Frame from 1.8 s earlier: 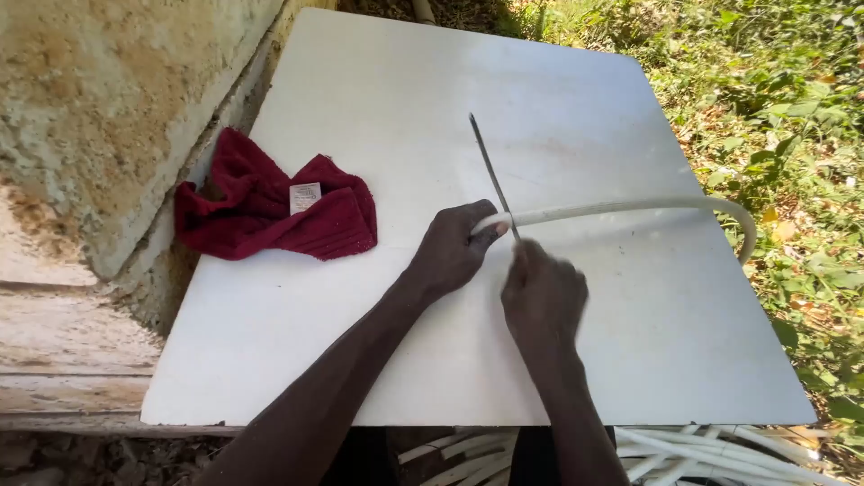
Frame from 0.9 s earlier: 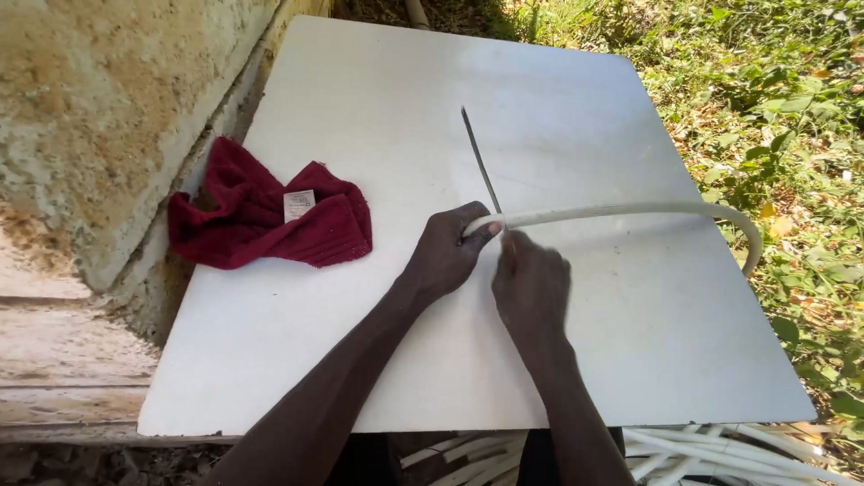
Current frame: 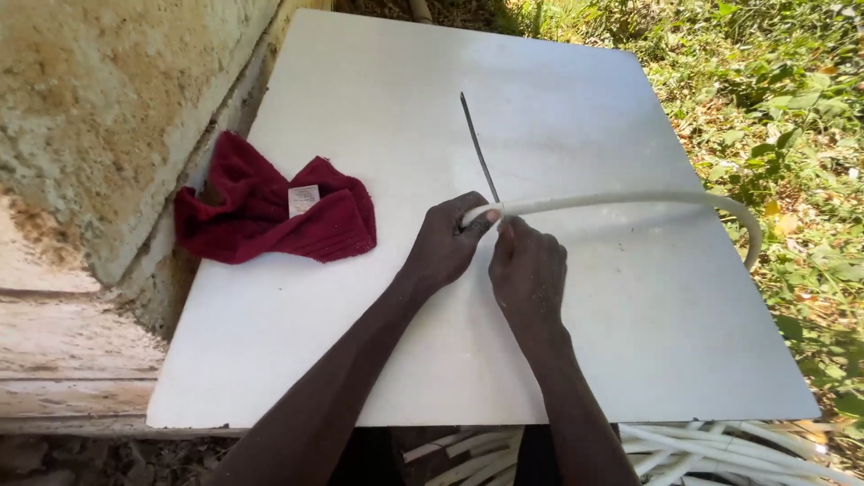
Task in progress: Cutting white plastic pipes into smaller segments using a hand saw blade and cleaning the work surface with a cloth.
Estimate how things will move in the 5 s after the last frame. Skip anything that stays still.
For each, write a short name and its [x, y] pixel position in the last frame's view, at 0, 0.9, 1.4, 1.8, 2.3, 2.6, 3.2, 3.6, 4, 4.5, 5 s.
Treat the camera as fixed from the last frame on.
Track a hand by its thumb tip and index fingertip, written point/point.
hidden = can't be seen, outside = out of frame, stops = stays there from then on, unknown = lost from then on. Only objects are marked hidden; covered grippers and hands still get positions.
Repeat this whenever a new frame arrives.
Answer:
hacksaw blade: [481, 157] [481, 157] [491, 193] [514, 233] [520, 232] [520, 239] [524, 266] [518, 240] [509, 220] [513, 258] [540, 246]
long curved white plastic pipe: [635, 197] [637, 197] [636, 191] [637, 193] [635, 203] [639, 218] [662, 240] [658, 243] [655, 242] [652, 233] [860, 410]
left hand: [498, 208]/[495, 222] [496, 206]/[489, 230] [487, 194]/[475, 223] [486, 198]/[486, 222] [498, 206]/[500, 224] [505, 211]/[505, 228] [515, 253]/[502, 258] [507, 248]/[505, 248] [498, 237]/[495, 241] [497, 226]/[498, 224] [502, 212]/[498, 215]
right hand: [512, 232]/[502, 244] [510, 237]/[507, 256] [509, 285]/[509, 278] [543, 336]/[533, 332] [548, 336]/[538, 328] [550, 342]/[543, 336] [541, 363]/[540, 347] [529, 327]/[525, 324] [516, 302]/[513, 306] [520, 358]/[517, 347] [561, 336]/[547, 333]

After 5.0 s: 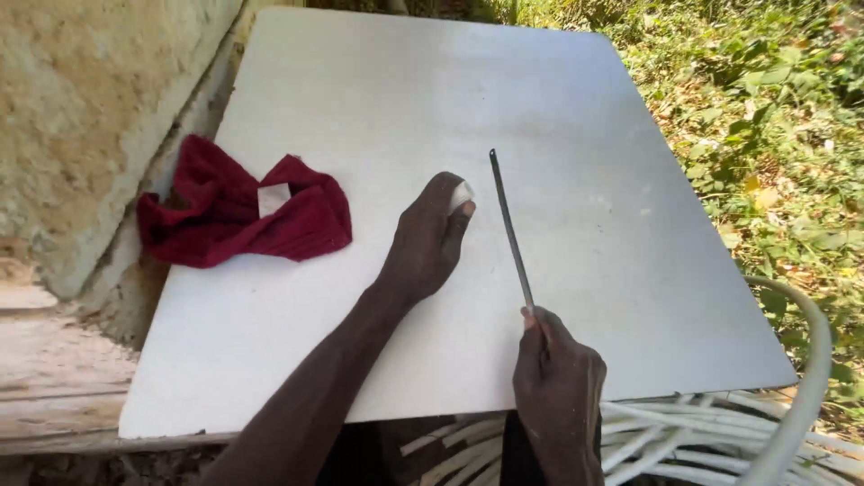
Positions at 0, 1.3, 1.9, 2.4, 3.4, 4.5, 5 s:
hacksaw blade: [510, 232] hidden hidden outside [608, 111] [560, 78] [565, 76]
long curved white plastic pipe: [815, 371] [640, 417] [712, 421] outside [661, 207] [607, 161] [607, 163]
short white pipe segment: [460, 197] [579, 324] [533, 309] [551, 331] [420, 182] [441, 179] [440, 181]
left hand: [468, 201]/[466, 203] [594, 336]/[589, 325] [543, 317]/[540, 313] [563, 341]/[565, 334] [434, 192]/[436, 170] [456, 181]/[458, 168] [454, 189]/[449, 166]
right hand: [535, 321]/[522, 318] outside unknown

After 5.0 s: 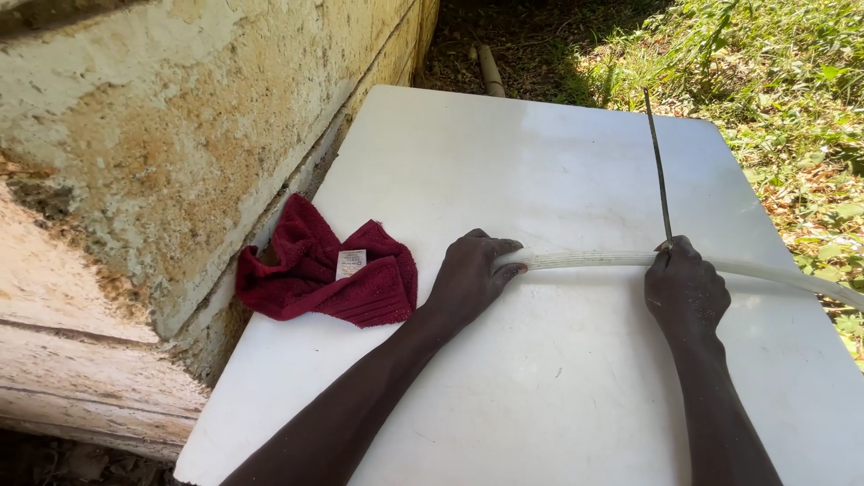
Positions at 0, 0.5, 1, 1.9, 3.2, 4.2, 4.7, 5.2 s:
hacksaw blade: [657, 165] [563, 222] [525, 238] [523, 235] [514, 216] [526, 238] [526, 231] [587, 274]
long curved white plastic pipe: [702, 263] [718, 263] [713, 261] [732, 263] [717, 261] [723, 269] [736, 281] [779, 344]
left hand: [522, 268]/[520, 244] [518, 264]/[518, 243] [521, 264]/[519, 243] [521, 264]/[518, 249] [511, 253]/[513, 238] [523, 276]/[509, 277] [528, 289]/[515, 287] [585, 357]/[570, 342]
right hand: [672, 258]/[662, 261] [592, 298]/[583, 302] [563, 304]/[565, 323] [553, 315]/[552, 317] [542, 283]/[539, 260] [547, 320]/[541, 283] [552, 317]/[545, 281] [608, 381]/[611, 332]

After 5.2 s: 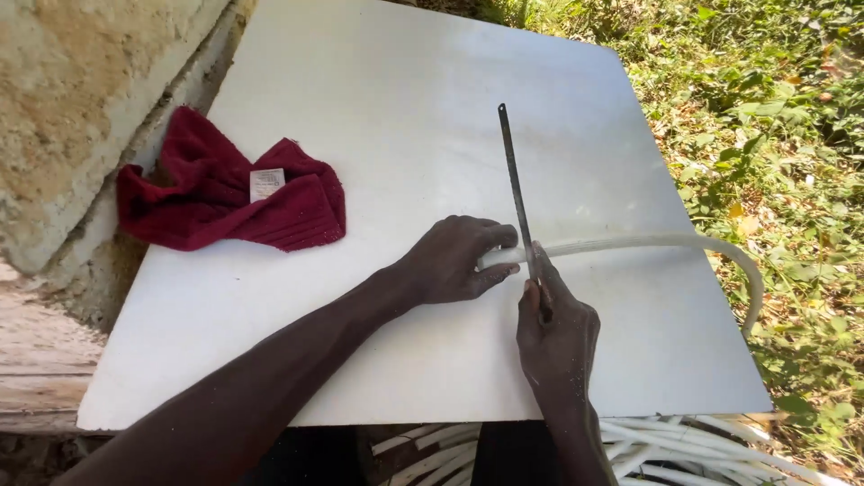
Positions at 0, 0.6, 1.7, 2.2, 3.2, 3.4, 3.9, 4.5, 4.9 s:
hacksaw blade: [517, 193] [518, 227] [506, 226] [497, 204] [483, 172] [484, 179] [490, 199] [485, 185] [493, 207]
long curved white plastic pipe: [668, 240] [664, 241] [659, 217] [648, 202] [649, 200] [647, 208] [646, 192] stops
short white pipe segment: hidden hidden [464, 229] [457, 213] [458, 218] [456, 220] [447, 207] stops
left hand: [516, 269]/[502, 259] [514, 267]/[501, 258] [493, 240]/[491, 240] [496, 232]/[476, 240] [492, 232]/[484, 235] [489, 230]/[486, 230] [482, 225]/[481, 225] [491, 222]/[476, 231] [489, 215]/[475, 225]
right hand: [535, 288]/[538, 246] [544, 328]/[541, 284] [541, 316]/[526, 273] [525, 302]/[519, 258] [517, 271]/[507, 229] [522, 281]/[509, 241] [526, 304]/[512, 260] [521, 277]/[507, 229] [529, 296]/[518, 249]

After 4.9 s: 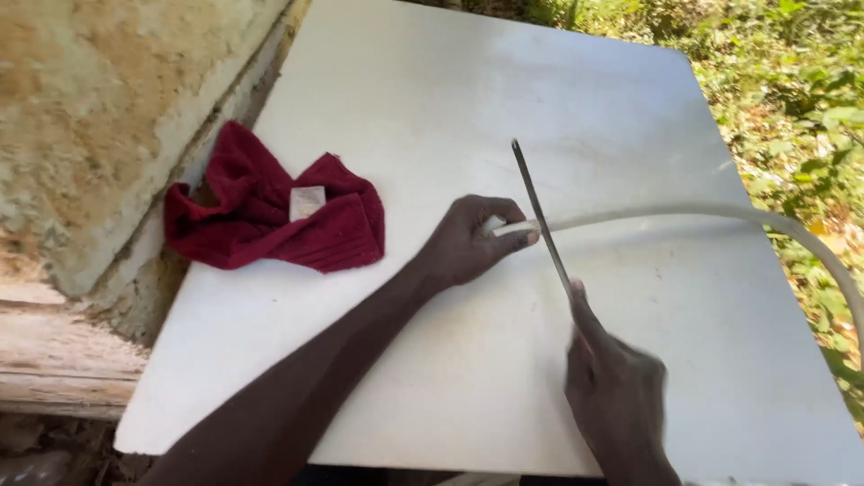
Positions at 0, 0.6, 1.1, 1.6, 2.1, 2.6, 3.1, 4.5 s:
hacksaw blade: [540, 219] [508, 145] [533, 229] [523, 226] [506, 202] [504, 204] [489, 175] [495, 194]
long curved white plastic pipe: [729, 211] [746, 203] [739, 206] [722, 196] [709, 186] [679, 179] [670, 156] [699, 204]
short white pipe segment: [491, 224] [490, 216] [478, 209] [466, 202] [449, 185] [448, 184] hidden hidden
left hand: [536, 229]/[519, 239] [527, 230]/[522, 234] [516, 228]/[506, 218] [504, 212]/[485, 223] [488, 200]/[482, 207] [482, 181]/[476, 193] [485, 174]/[466, 197] [482, 214]/[483, 196]
right hand: [576, 319]/[566, 268] [548, 259]/[535, 210] [572, 330]/[570, 305] [564, 331]/[559, 311] [541, 298]/[533, 298] [537, 284]/[535, 298] [523, 253]/[526, 272] [533, 271]/[525, 267]

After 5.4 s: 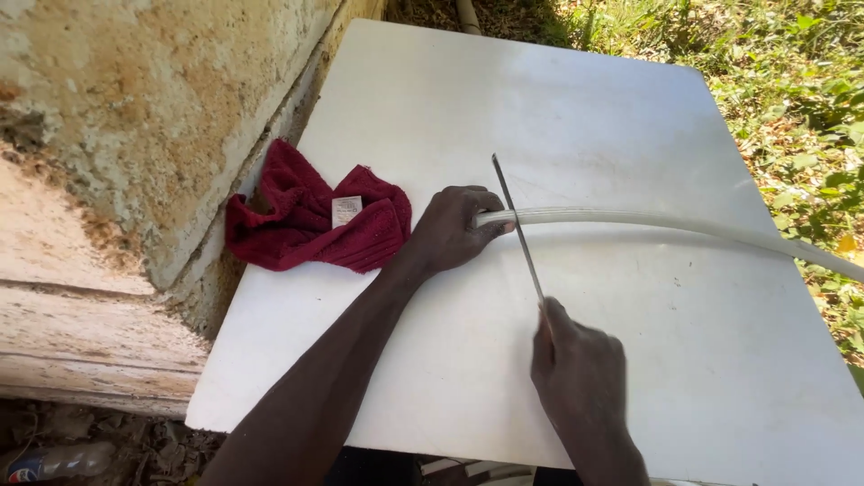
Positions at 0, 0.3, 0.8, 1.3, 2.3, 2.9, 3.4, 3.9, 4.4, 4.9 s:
hacksaw blade: [518, 229] [513, 175] [517, 219] [520, 214] [526, 219] [515, 197] [518, 226] [520, 171] [518, 216] [530, 163]
long curved white plastic pipe: [695, 225] [714, 230] [707, 238] [707, 254] [724, 265] [714, 259] [688, 258] [723, 256] [719, 262] [737, 236]
left hand: [513, 225]/[504, 226] [519, 226]/[513, 226] [514, 210]/[504, 219] [527, 204]/[515, 215] [529, 197]/[489, 240] [505, 182]/[499, 225] [511, 181]/[505, 221] [524, 193]/[516, 233] [512, 181]/[509, 221] [523, 183]/[523, 223]
right hand: [545, 312]/[544, 316] [540, 260]/[535, 272] [549, 289]/[543, 312] [541, 299]/[540, 297] [542, 315]/[536, 301] [522, 282]/[516, 288] [530, 296]/[524, 317] [539, 260]/[531, 275] [530, 302]/[526, 312] [548, 254]/[535, 267]

